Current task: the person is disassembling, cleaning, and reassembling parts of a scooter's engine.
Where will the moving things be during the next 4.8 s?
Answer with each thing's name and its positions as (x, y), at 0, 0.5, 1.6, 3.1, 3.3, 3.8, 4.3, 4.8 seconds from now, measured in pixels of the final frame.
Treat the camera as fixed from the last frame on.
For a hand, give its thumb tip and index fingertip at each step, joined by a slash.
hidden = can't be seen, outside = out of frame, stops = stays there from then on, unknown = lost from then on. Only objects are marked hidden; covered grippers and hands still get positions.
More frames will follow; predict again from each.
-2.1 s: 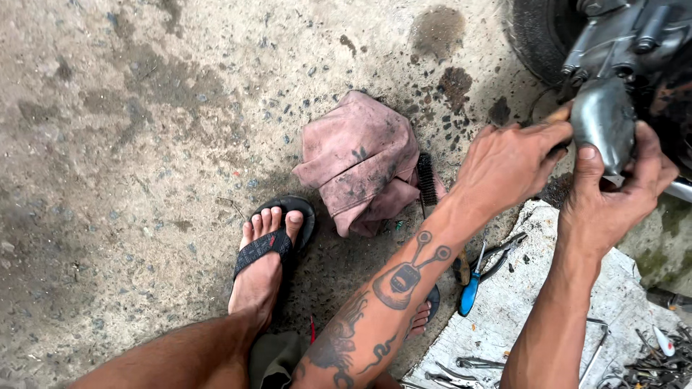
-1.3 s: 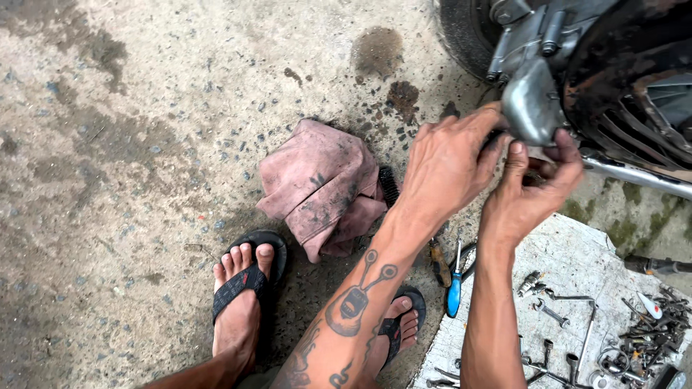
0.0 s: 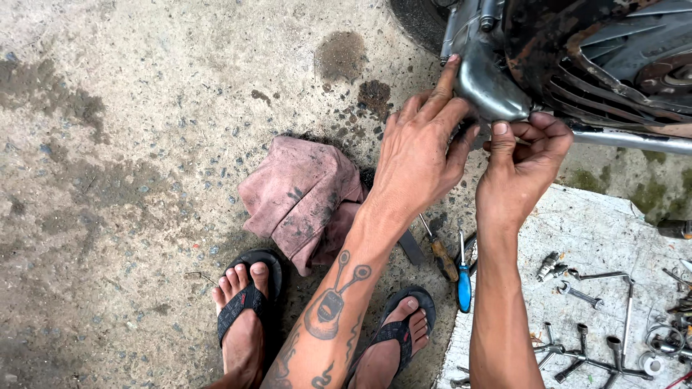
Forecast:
silver metal engine cover: (490, 84) (489, 81) (504, 81) (491, 89) (483, 99) stops
small metal screw: hidden hidden hidden hidden hidden (513, 256) (511, 280) (498, 248)
left hand: (476, 131)/(464, 126) (484, 111)/(487, 101) (474, 120)/(471, 109) (497, 120)/(504, 111) (491, 113)/(497, 109) (503, 114)/(508, 105) (501, 123)/(502, 124) (486, 237)/(504, 227)
right hand: (506, 123)/(534, 120) (509, 121)/(515, 121) (499, 116)/(520, 108) (463, 197)/(465, 191) (456, 213)/(453, 206) (508, 259)/(520, 250) (504, 262)/(509, 263) (496, 259)/(506, 253)

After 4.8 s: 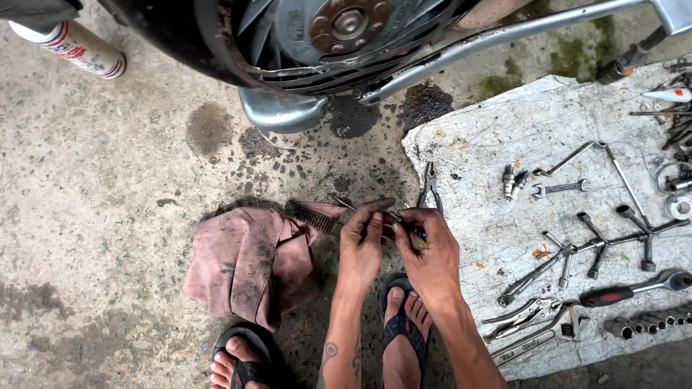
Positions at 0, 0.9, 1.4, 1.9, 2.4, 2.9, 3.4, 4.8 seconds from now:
small metal screw: (394, 216) (389, 219) (383, 217) (378, 215) (373, 213) (351, 220) (347, 219) hidden
small metal screw: hidden hidden hidden (463, 193) (394, 216) (394, 218) (406, 209) (338, 209)
left hand: (375, 214)/(387, 195) (378, 210)/(389, 221) (379, 208)/(385, 224) (366, 204)/(372, 217) (366, 203)/(373, 217) (346, 201)/(365, 202) (347, 196)/(360, 204) (330, 193)/(341, 197)
right hand: (399, 226)/(405, 215) (391, 224)/(397, 213) (421, 207)/(421, 198) (451, 191)/(452, 186) (398, 205)/(392, 218) (403, 211)/(398, 216) (419, 207)/(415, 214) (347, 221)/(346, 206)

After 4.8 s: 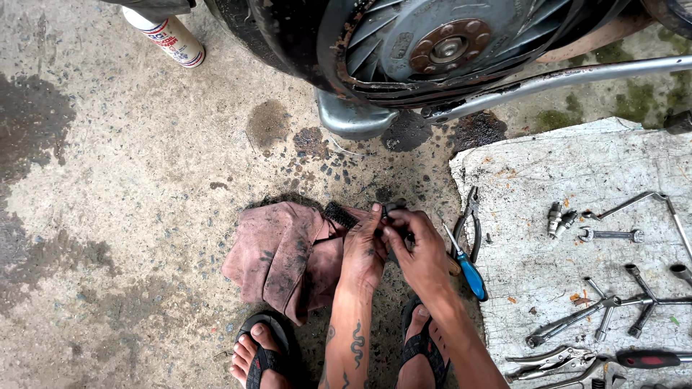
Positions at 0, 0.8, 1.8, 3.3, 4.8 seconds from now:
screwdriver with worn yellow handle: hidden hidden (420, 245) (394, 276) (353, 243)
small metal screw: (386, 217) (366, 221) hidden (354, 157) hidden
left hand: (381, 201)/(390, 206) (340, 207)/(347, 208) (339, 204)/(344, 214) (348, 153)/(349, 161) (332, 114)/(352, 122)
right hand: (393, 230)/(393, 216) (379, 224)/(382, 212) (428, 260)/(443, 254) (416, 300)/(413, 280) (394, 261)/(386, 263)

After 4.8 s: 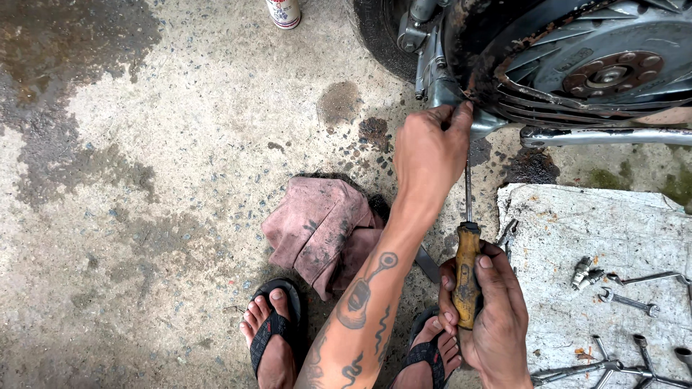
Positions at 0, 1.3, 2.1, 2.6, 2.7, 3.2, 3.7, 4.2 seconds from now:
screwdriver with worn yellow handle: (468, 230) (480, 214) (471, 211) (460, 212) (464, 211) (476, 209) (489, 198) (452, 200)
left hand: (467, 110)/(477, 123) (455, 113)/(452, 97) (455, 108)/(456, 96) (450, 114)/(449, 98) (446, 126)/(444, 115) (490, 155)/(492, 185) (497, 145)/(496, 181) (482, 139)/(484, 173)
right hand: (482, 261)/(470, 261) (497, 243)/(486, 246) (483, 240)/(478, 245) (478, 241)/(453, 231) (481, 241)/(454, 230) (476, 251)/(482, 229) (500, 238)/(502, 222) (439, 231)/(456, 221)

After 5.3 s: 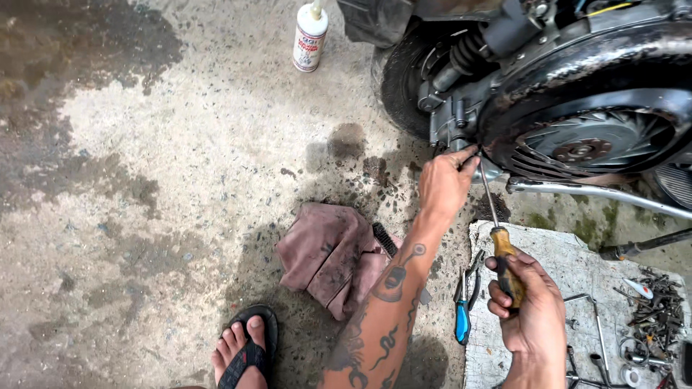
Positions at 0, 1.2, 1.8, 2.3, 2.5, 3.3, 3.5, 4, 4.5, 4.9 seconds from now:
screwdriver with worn yellow handle: (498, 232) (484, 231) (491, 231) (490, 231) (492, 231) (497, 229) (504, 225) (503, 223) (491, 232) (491, 228)
left hand: (477, 163)/(473, 155) (471, 170)/(471, 176) (479, 170)/(476, 154) (474, 170)/(474, 150) (476, 175)/(477, 158) (481, 172)/(479, 163) (477, 169)/(472, 143) stops
right hand: (508, 261)/(504, 253) (490, 257)/(495, 258) (500, 257)/(505, 262) (502, 256)/(505, 262) (505, 255)/(507, 261) (515, 251)/(516, 259) (524, 245)/(523, 252) (524, 244)/(521, 249) (506, 253)/(503, 254) (504, 250)/(502, 251)

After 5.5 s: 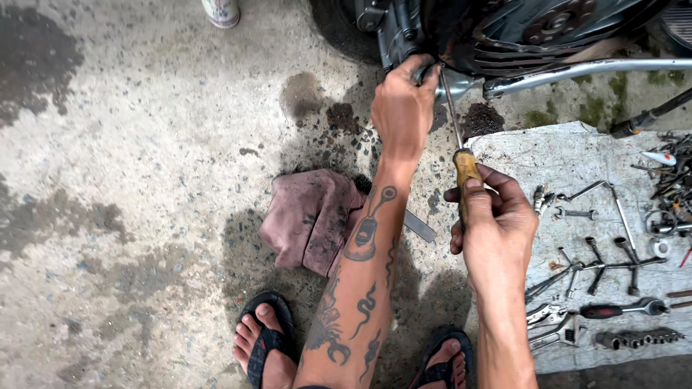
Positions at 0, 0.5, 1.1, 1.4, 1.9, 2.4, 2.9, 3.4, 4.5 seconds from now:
screwdriver with worn yellow handle: (463, 155) (478, 155) (483, 152) (475, 153) (473, 153) (471, 158) (470, 157) (457, 159) (462, 159)
small metal screw: (440, 65) (446, 62) (448, 59) (445, 59) (449, 58) (448, 59) (452, 60) stops
left hand: (436, 68)/(433, 59) (442, 77)/(439, 72) (448, 65)/(431, 54) (447, 65)/(429, 54) (449, 63)/(432, 58) (449, 61)/(436, 56) (454, 61)/(439, 59) (447, 63)/(437, 61) (450, 69)/(438, 54)
right hand: (474, 180)/(473, 170) (484, 186)/(478, 169) (484, 179)/(477, 163) (478, 179)/(471, 166) (485, 184)/(469, 177) (481, 180)/(469, 180) (471, 170)/(458, 176) (458, 171)/(451, 183) (478, 162)/(447, 167)

